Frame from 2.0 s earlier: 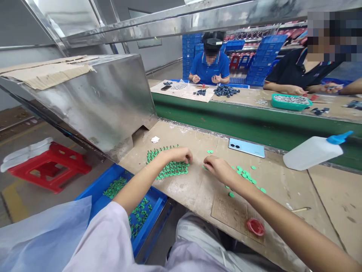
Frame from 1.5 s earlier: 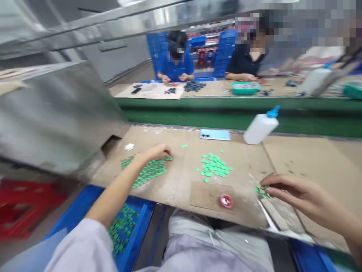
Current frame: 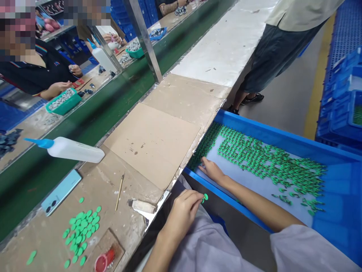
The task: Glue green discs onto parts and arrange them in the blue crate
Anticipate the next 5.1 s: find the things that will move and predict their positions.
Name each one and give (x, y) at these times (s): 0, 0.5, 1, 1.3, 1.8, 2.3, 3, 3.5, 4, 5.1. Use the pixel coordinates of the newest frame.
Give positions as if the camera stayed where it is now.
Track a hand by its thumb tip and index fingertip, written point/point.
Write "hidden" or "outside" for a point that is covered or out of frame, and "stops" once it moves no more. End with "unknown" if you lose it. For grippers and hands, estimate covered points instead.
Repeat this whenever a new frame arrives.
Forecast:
small part with green disc: (205, 197) (209, 167) hidden hidden hidden hidden hidden hidden hidden hidden
left hand: (201, 200)/(207, 199) (206, 166)/(209, 168) (207, 171)/(204, 167) (205, 169)/(205, 171) (212, 201)/(218, 197) (212, 203)/(217, 200) (209, 204)/(216, 202) (206, 207)/(212, 204) (204, 208)/(210, 206) (200, 207)/(207, 206)
right hand: (199, 167)/(199, 164) (213, 168)/(211, 168) (205, 172)/(203, 170) (202, 172)/(201, 170) (199, 174)/(201, 173) (200, 171)/(200, 171) (203, 163)/(201, 163) (205, 164)/(205, 165) (202, 165)/(200, 164) (196, 170)/(196, 171)

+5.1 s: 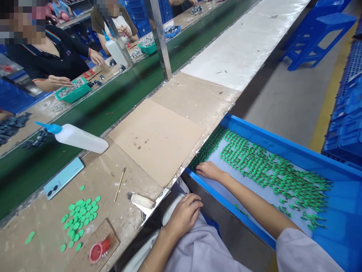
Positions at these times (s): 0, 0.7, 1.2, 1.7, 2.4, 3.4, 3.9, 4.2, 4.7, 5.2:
left hand: (198, 208)/(205, 208) (193, 210)/(200, 209) (191, 210)/(198, 209) (191, 212)/(197, 211) (189, 211)/(195, 211) (181, 218)/(189, 217) outside/(148, 267) outside outside outside
right hand: (196, 171)/(197, 172) (195, 171)/(194, 171) (199, 168)/(197, 167) (197, 175)/(199, 176) (210, 162)/(208, 163) (210, 156)/(210, 158) (201, 158)/(198, 157) unknown

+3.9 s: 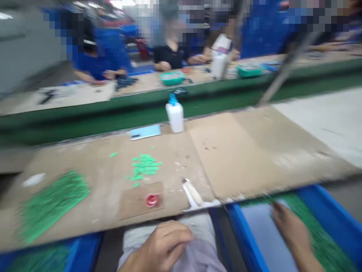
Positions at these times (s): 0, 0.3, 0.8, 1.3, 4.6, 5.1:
left hand: (184, 241)/(196, 241) (10, 235)/(20, 225) (71, 177)/(79, 174) (74, 179)/(81, 176) unknown

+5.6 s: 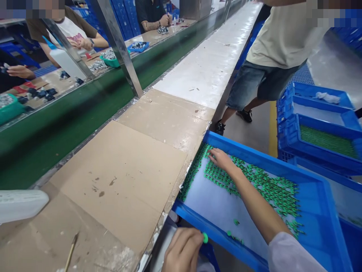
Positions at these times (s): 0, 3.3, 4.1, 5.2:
right hand: (209, 157)/(207, 156) (208, 160)/(208, 161) (210, 160)/(208, 160) (206, 163)/(205, 164)

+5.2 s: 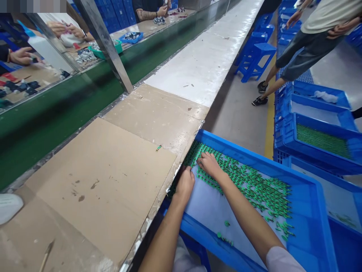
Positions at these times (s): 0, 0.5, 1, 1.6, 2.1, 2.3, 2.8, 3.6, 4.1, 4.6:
left hand: (190, 172)/(192, 169) (194, 166)/(193, 166) (190, 171)/(189, 166) (191, 171)/(190, 168) (189, 175)/(188, 170) (184, 180)/(185, 177) (184, 202)/(186, 205) stops
right hand: (199, 163)/(198, 163) (200, 163)/(199, 163) (198, 164)/(197, 163) (194, 165)/(193, 165) (193, 164)/(193, 164) (194, 165)/(193, 165) (188, 169)/(188, 169) (187, 170)/(185, 168) (193, 171)/(193, 171) (193, 170)/(193, 170)

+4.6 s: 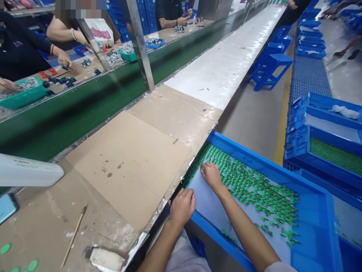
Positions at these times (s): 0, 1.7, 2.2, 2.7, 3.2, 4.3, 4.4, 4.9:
thin wooden glue brush: (74, 235) (74, 235) (84, 246) (66, 246) outside outside outside outside
left hand: (191, 194)/(194, 197) outside unknown
right hand: (202, 167)/(201, 168) outside outside outside outside unknown

